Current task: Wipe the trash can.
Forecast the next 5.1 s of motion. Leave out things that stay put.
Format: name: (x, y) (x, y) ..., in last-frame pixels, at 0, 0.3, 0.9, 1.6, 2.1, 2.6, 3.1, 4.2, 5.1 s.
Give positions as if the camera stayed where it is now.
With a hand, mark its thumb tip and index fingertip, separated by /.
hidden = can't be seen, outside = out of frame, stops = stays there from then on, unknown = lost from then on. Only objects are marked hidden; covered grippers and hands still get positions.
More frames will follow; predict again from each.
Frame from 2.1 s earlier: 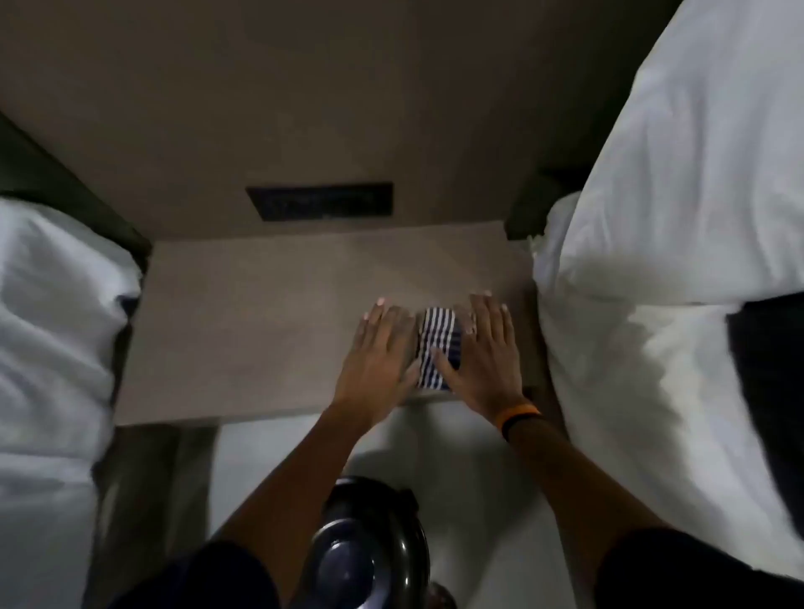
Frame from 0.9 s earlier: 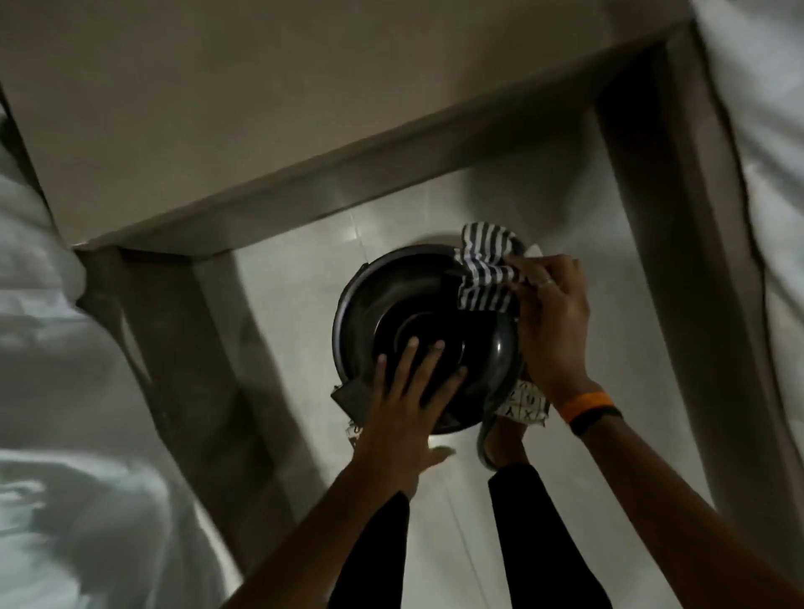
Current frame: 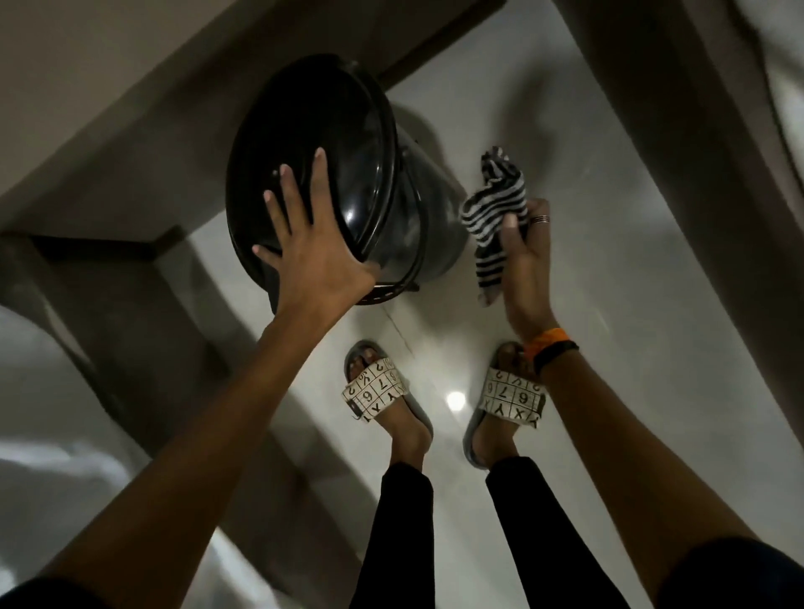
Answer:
striped rag: (498, 224) (358, 212) (364, 226) (484, 196) (409, 246) (471, 214) (392, 203) (455, 276) (454, 222)
dark gray pedal trash can with black lid: (345, 188) (332, 204) (346, 205) (375, 211) (387, 215) (422, 197) (421, 202) (411, 265) (421, 290)
left hand: (385, 262)/(320, 156) (344, 269)/(246, 185) (327, 282)/(255, 205) (363, 318)/(299, 235) (353, 252)/(288, 213) (380, 266)/(335, 233) (374, 258)/(323, 211) (338, 242)/(303, 224) (334, 257)/(317, 246)
right hand: (492, 224)/(488, 214) (348, 224)/(354, 183) (330, 268)/(333, 219) (460, 204)/(481, 179) (380, 291)/(385, 242) (438, 241)/(462, 200) (364, 236)/(348, 199) (435, 306)/(431, 265) (412, 222)/(414, 212)

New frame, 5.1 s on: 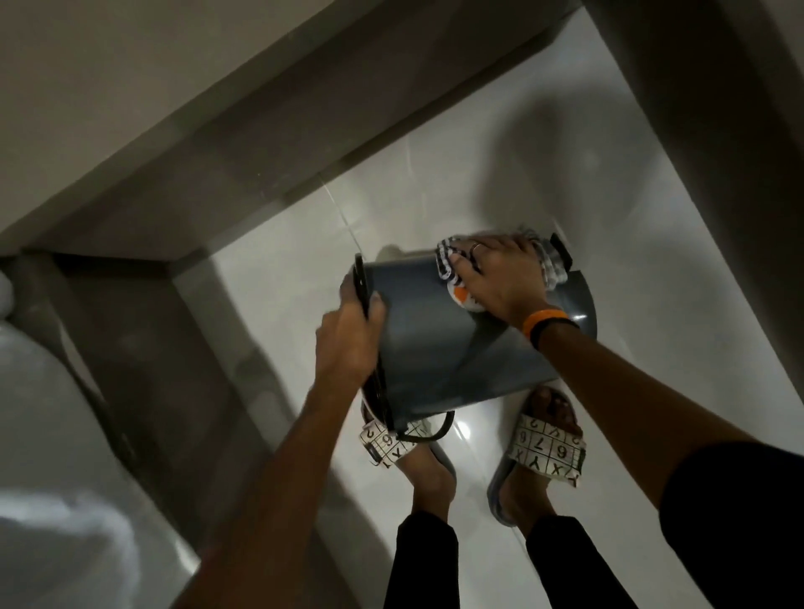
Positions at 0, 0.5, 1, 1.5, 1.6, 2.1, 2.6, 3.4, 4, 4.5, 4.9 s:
striped rag: (500, 260) (471, 286) (463, 266) (540, 284) (465, 292) (566, 303) (478, 253) (517, 296) (587, 299) (500, 262) (491, 244)
dark gray pedal trash can with black lid: (467, 333) (496, 293) (494, 318) (490, 336) (491, 336) (495, 348) (502, 302) (503, 361) (502, 319) (492, 335) (476, 318)
left hand: (376, 292)/(356, 278) (420, 306)/(391, 265) (407, 358)/(384, 318) (410, 392)/(384, 353) (408, 396)/(382, 357) (434, 313)/(394, 290) (419, 304)/(397, 246) (419, 318)/(403, 287) (427, 295)/(408, 264) (421, 284)/(408, 252) (422, 270)/(411, 236)
right hand: (457, 257)/(457, 247) (433, 325)/(421, 284) (434, 268)/(427, 239) (481, 279)/(484, 259) (424, 315)/(423, 277) (540, 306)/(554, 283) (438, 285)/(432, 246) (500, 303)/(503, 282) (567, 299)/(575, 284) (491, 259)/(486, 250) (461, 232)/(446, 217)

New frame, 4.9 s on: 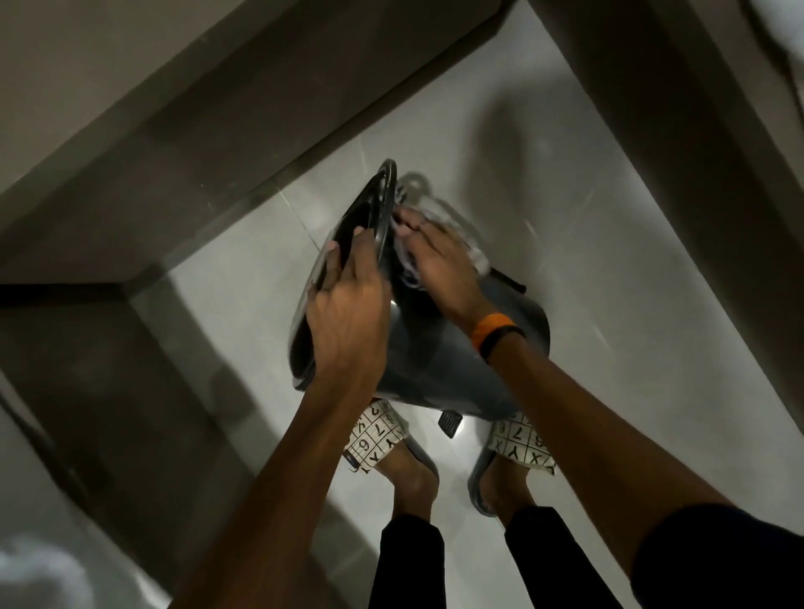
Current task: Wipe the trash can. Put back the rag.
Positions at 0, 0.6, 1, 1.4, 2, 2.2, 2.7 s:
striped rag: (440, 239) (500, 259) (465, 234) (488, 252) (573, 152) (558, 110) outside
dark gray pedal trash can with black lid: (421, 316) (381, 274) (364, 279) (350, 262) (440, 268) (431, 261) (401, 248)
left hand: (366, 271)/(354, 238) (326, 258)/(321, 213) (334, 256)/(323, 206) (465, 272)/(436, 223) (491, 333)/(448, 232) (482, 310)/(425, 215) outside
right hand: (407, 229)/(393, 214) (511, 274)/(506, 251) (471, 261)/(454, 231) (485, 259)/(475, 238) (592, 192)/(575, 161) (573, 150)/(555, 100) outside

